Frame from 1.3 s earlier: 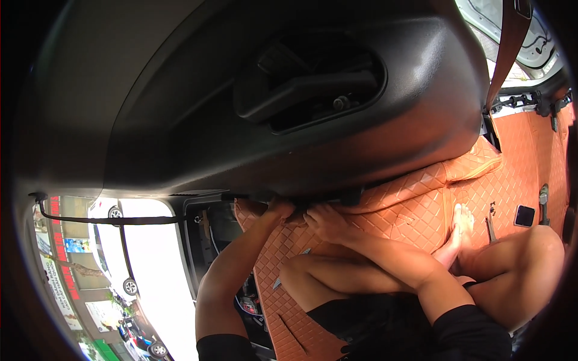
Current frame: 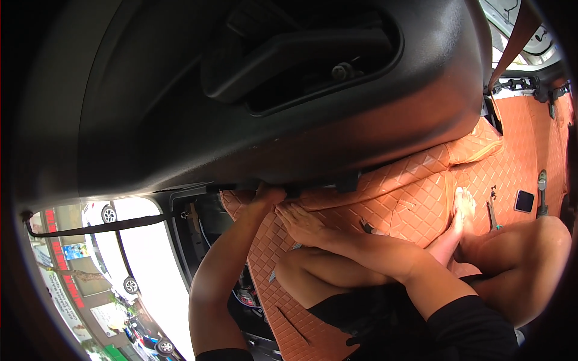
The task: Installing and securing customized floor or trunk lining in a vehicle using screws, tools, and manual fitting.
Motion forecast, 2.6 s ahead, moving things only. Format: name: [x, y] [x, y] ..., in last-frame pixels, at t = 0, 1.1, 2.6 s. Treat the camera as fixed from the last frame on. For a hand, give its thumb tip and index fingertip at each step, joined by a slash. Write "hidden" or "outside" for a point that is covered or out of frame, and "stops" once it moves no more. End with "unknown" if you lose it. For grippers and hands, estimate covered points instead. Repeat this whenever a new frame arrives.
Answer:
orange quilted trunk liner: [366, 212] [381, 200] [387, 200]
left hand: [283, 192]/[283, 181] [287, 196]/[280, 193] [347, 181]/[332, 185]
right hand: [290, 227]/[280, 210] [331, 224]/[327, 200] [383, 235]/[381, 229]

